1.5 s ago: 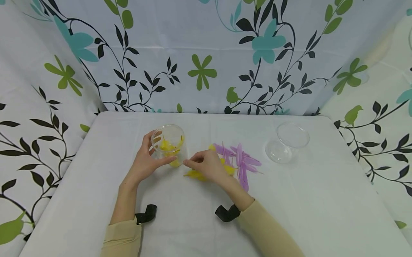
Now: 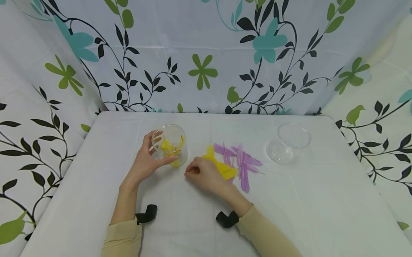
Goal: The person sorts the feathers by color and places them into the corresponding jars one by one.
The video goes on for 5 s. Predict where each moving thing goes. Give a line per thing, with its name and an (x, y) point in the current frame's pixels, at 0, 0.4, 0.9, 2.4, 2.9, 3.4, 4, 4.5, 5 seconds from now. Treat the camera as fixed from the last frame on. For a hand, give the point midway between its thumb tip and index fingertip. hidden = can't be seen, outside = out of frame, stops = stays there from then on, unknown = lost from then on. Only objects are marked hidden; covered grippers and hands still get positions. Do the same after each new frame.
yellow feather: (212, 169) (204, 178) (202, 162) (177, 142) stops
yellow feather: (228, 174) (228, 174) (228, 174) (228, 174) (228, 174) (228, 174) (228, 174) (228, 174) (220, 177)
right hand: (183, 174) (186, 165) (191, 152) (182, 133) (180, 143) (194, 148) (221, 156) (233, 163) (237, 168)

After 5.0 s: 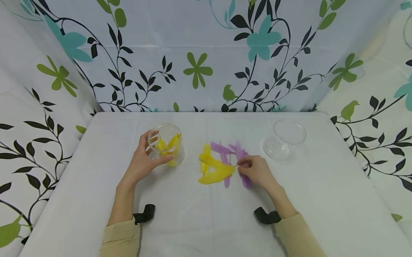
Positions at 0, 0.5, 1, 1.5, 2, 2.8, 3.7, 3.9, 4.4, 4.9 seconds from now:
yellow feather: (216, 176) (214, 165) (213, 159) (206, 147) (187, 135) (170, 136) (168, 134) (167, 133) (165, 137) (165, 137)
right hand: (234, 166) (229, 169) (229, 168) (221, 161) (207, 146) (182, 143) (175, 142) (179, 139) (193, 137) (214, 150)

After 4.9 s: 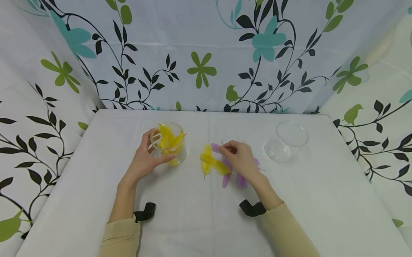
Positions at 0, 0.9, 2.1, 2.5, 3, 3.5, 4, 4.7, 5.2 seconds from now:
yellow feather: (215, 163) (215, 163) (217, 160) (212, 151) (203, 137) (181, 135) (172, 137) (167, 138) (167, 137)
right hand: (216, 150) (228, 174) (227, 169) (224, 160) (218, 148) (196, 145) (184, 148) (176, 145) (185, 148)

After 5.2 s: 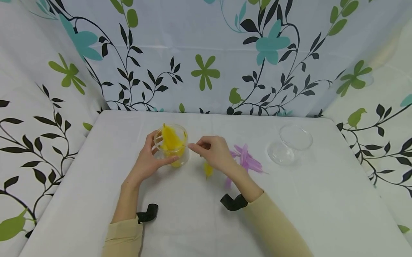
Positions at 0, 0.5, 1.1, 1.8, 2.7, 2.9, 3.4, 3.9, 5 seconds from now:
yellow feather: (209, 168) (209, 168) (209, 168) (212, 160) (212, 150) (212, 147) (206, 133) (187, 136) (176, 145)
right hand: (189, 149) (203, 157) (206, 177) (203, 182) (217, 162) (218, 159) (215, 147) (197, 148) (187, 151)

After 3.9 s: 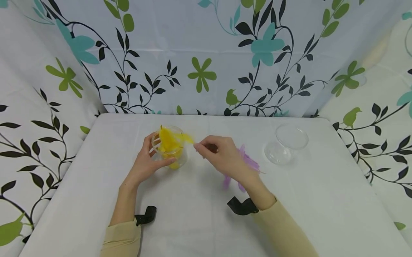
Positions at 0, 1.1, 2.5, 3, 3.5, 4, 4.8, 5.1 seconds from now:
yellow feather: (182, 137) (173, 146) (173, 147) (173, 147) hidden hidden hidden hidden
right hand: (193, 149) (184, 153) (303, 139) (289, 143) (284, 145) (280, 146) stops

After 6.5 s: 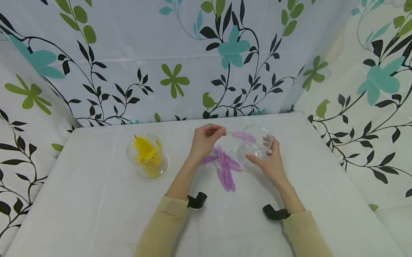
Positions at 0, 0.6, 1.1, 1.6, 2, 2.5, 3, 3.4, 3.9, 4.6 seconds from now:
purple feather: (243, 136) (252, 145) (250, 153) stops
purple feather: (223, 163) (223, 163) (223, 163) (223, 163) (223, 163) (223, 171) (219, 171) (230, 171) (238, 149) (247, 135)
left hand: (221, 130) (237, 137) (224, 140) (217, 148) (220, 154) (222, 158) (221, 156) (218, 153) (215, 138) (225, 131)

